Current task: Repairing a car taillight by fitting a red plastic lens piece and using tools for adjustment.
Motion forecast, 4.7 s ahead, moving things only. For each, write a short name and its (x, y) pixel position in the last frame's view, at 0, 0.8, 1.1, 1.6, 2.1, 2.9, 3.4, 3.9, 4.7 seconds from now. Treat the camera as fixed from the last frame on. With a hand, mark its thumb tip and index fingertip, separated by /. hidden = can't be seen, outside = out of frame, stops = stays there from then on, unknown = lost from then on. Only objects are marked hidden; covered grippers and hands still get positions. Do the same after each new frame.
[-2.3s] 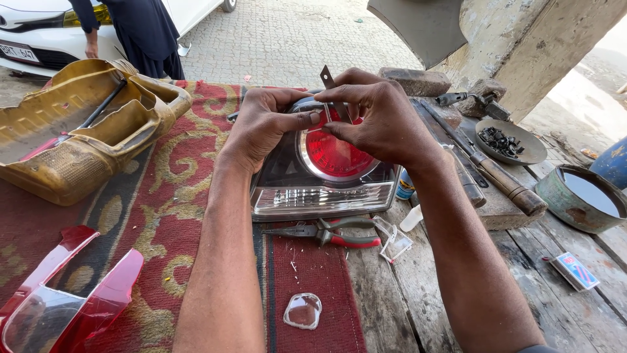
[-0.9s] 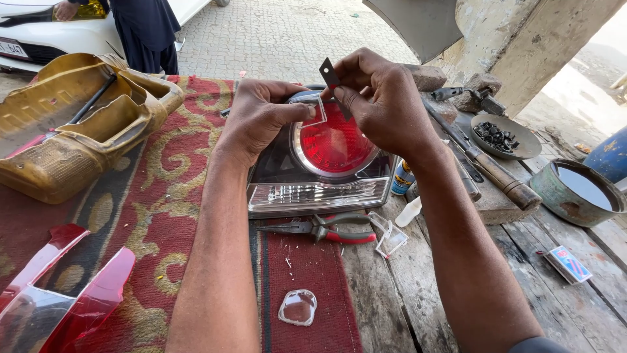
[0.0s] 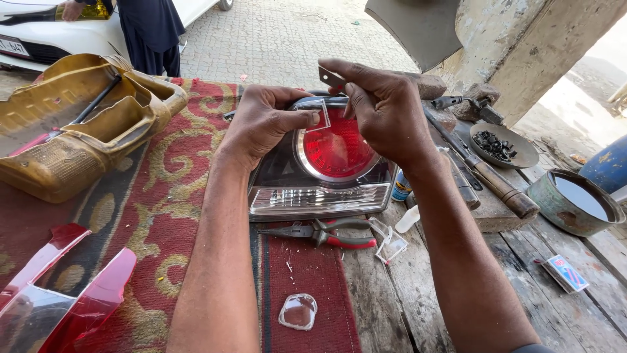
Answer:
flat metal cutter blade: (333, 80) (328, 96) (328, 96) (333, 97) (333, 97) hidden hidden (304, 252) (304, 252)
square clear plastic piece: (315, 115) (315, 117) (315, 117) (313, 118) (314, 118) (305, 262) (304, 264) (316, 272) (315, 273)
left hand: (319, 120)/(325, 101) (320, 120)/(325, 102) (320, 120)/(324, 101) (311, 84)/(264, 116) (277, 55)/(327, 107) (290, 49)/(327, 108) (325, 109)/(319, 115) (319, 122)/(317, 112) (318, 125)/(317, 117)
right hand: (350, 86)/(324, 59) (323, 130)/(309, 92) (321, 129)/(309, 96) (326, 127)/(315, 98) (327, 127)/(316, 98) (324, 258)/(302, 245) (329, 262)/(303, 249) (318, 267)/(305, 246) (455, 112)/(447, 117)

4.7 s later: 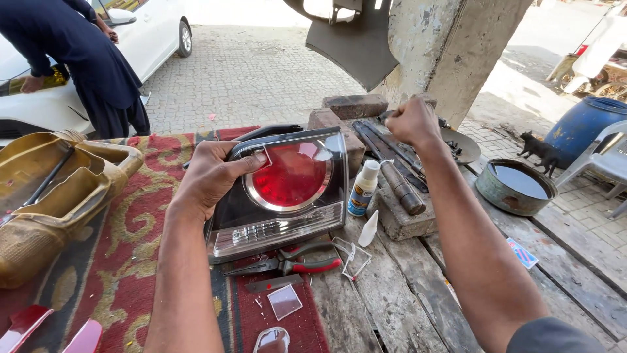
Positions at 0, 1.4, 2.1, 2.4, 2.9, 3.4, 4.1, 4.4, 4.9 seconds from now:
car taillight with round red lens: (281, 193) (264, 165) (267, 151) (255, 137) (255, 136) (257, 137) (264, 133) stops
long metal file with wooden handle: (404, 149) (407, 162) (414, 149) (379, 123) (345, 151) (346, 159) (352, 160) (359, 158) (373, 158)
left hand: (259, 160)/(259, 152) (250, 145)/(246, 139) (261, 157)/(251, 129) (247, 149)/(235, 121) (235, 153)/(244, 129) (234, 152)/(245, 122) (240, 152)/(256, 120) (245, 153)/(255, 121) (246, 151)/(260, 118)
right hand: (391, 123)/(385, 129) (401, 164)/(407, 164) (411, 153)/(410, 152) (386, 136)/(391, 122) (373, 162)/(367, 153) (373, 164)/(367, 163) (377, 161)/(374, 165) stops

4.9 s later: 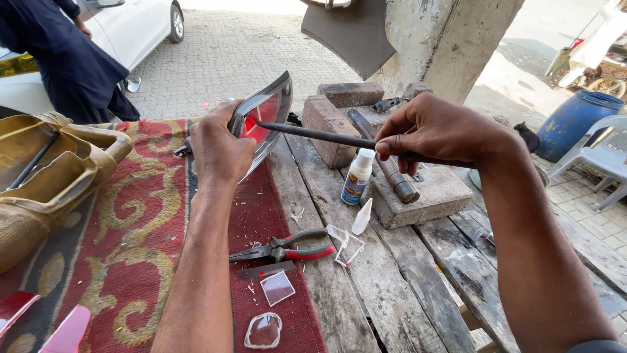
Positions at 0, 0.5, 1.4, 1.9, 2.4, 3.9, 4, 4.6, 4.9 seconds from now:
car taillight with round red lens: (264, 122) (264, 122) (268, 118) (268, 119) (268, 118) (267, 118) (260, 123) (273, 148) (281, 163)
long metal file with wooden handle: (372, 145) (371, 145) (371, 148) (371, 147) (374, 145) (377, 151) (391, 138) (401, 145) (404, 152)
left hand: (239, 140)/(254, 105) (249, 130)/(264, 109) (250, 135)/(260, 108) (257, 130)/(260, 106) (251, 135)/(254, 100) (243, 142)/(258, 104) (238, 138)/(253, 110) (264, 149)/(250, 115) (269, 160)/(257, 128)
right hand: (378, 152)/(375, 158) (379, 149)/(372, 128) (379, 151)/(372, 129) (378, 152)/(375, 129) (381, 149)/(380, 129) (387, 156)/(382, 135) (406, 145)/(400, 125) (394, 145)/(401, 138) (391, 150)/(394, 150)

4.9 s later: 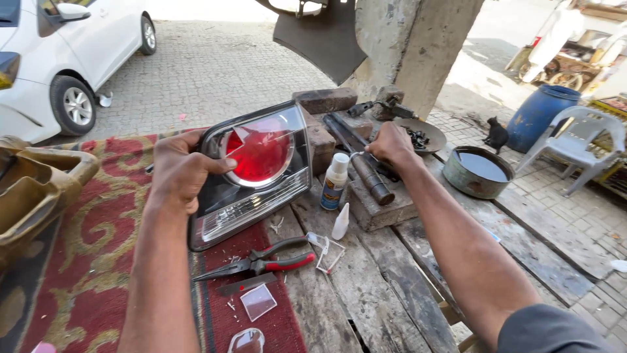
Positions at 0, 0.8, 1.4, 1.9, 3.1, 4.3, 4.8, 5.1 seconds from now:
red and grey needle-nose pliers: (255, 264) (255, 264) (255, 264) (254, 260) (289, 123) (286, 132) (291, 133) (293, 136)
long metal file with wooden handle: (377, 153) (348, 165) stops
left hand: (240, 170)/(226, 139) (230, 166)/(219, 142) (240, 165)/(226, 133) (242, 164)/(230, 136) (221, 129)/(227, 125) stops
right hand: (366, 151)/(368, 151) (271, 266)/(261, 248) (247, 206)/(244, 204) (274, 277)/(264, 250) (305, 119)/(279, 111) (312, 107)/(279, 122) (301, 122)/(286, 124) (304, 127)/(287, 126)

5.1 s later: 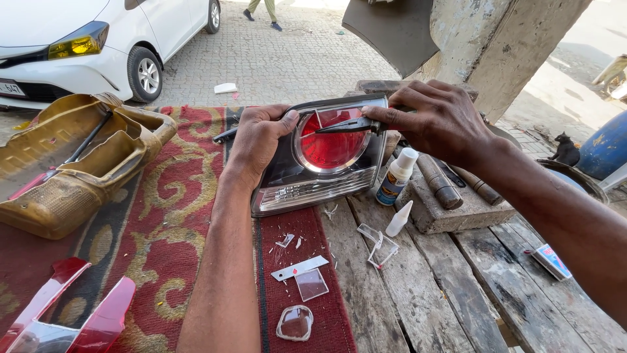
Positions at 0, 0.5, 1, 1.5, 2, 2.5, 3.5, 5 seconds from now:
car taillight with round red lens: (321, 157) (321, 155) (322, 154) (322, 155) (307, 125) (289, 120) (295, 116) (297, 117)
red and grey needle-nose pliers: (368, 124) (365, 184) (320, 244) (316, 233) stops
long metal file with wooden handle: (457, 169) (457, 169) (457, 169) (446, 152) (458, 116) (409, 141) (404, 164) (403, 168)
left hand: (295, 111)/(301, 108) (293, 111)/(299, 108) (294, 111)/(300, 108) (309, 130)/(308, 113) (300, 115)/(290, 89) (280, 113)/(270, 84) (281, 113)/(273, 83) (285, 114)/(277, 83)
right hand: (384, 116)/(368, 112) (362, 188)/(341, 186) (351, 203)/(334, 199) (436, 157)/(439, 154) (435, 127)/(450, 109) (416, 162)/(418, 150) (408, 180)/(408, 192) (410, 182)/(412, 194)

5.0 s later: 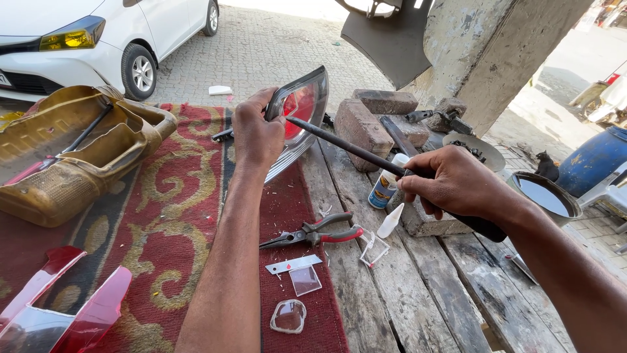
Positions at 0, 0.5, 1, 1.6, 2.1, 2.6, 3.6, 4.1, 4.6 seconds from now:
long metal file with wooden handle: (398, 171) (404, 166) (421, 139) (413, 142) (417, 140) (424, 129) (423, 127) (423, 124) (430, 122)
left hand: (285, 117)/(279, 88) (283, 117)/(277, 88) (274, 121)/(281, 90) (277, 121)/(275, 88) (276, 121)/(279, 89) (277, 121)/(282, 91) (279, 124)/(285, 92) (279, 126)/(293, 95) (279, 126)/(295, 101)
right hand: (402, 186)/(403, 198) (408, 181)/(407, 190) (425, 157)/(421, 137) (421, 158)/(415, 140) (424, 155)/(416, 140) (432, 143)/(424, 124) (423, 140)/(424, 121) (422, 139)/(426, 119) (431, 139)/(435, 115)

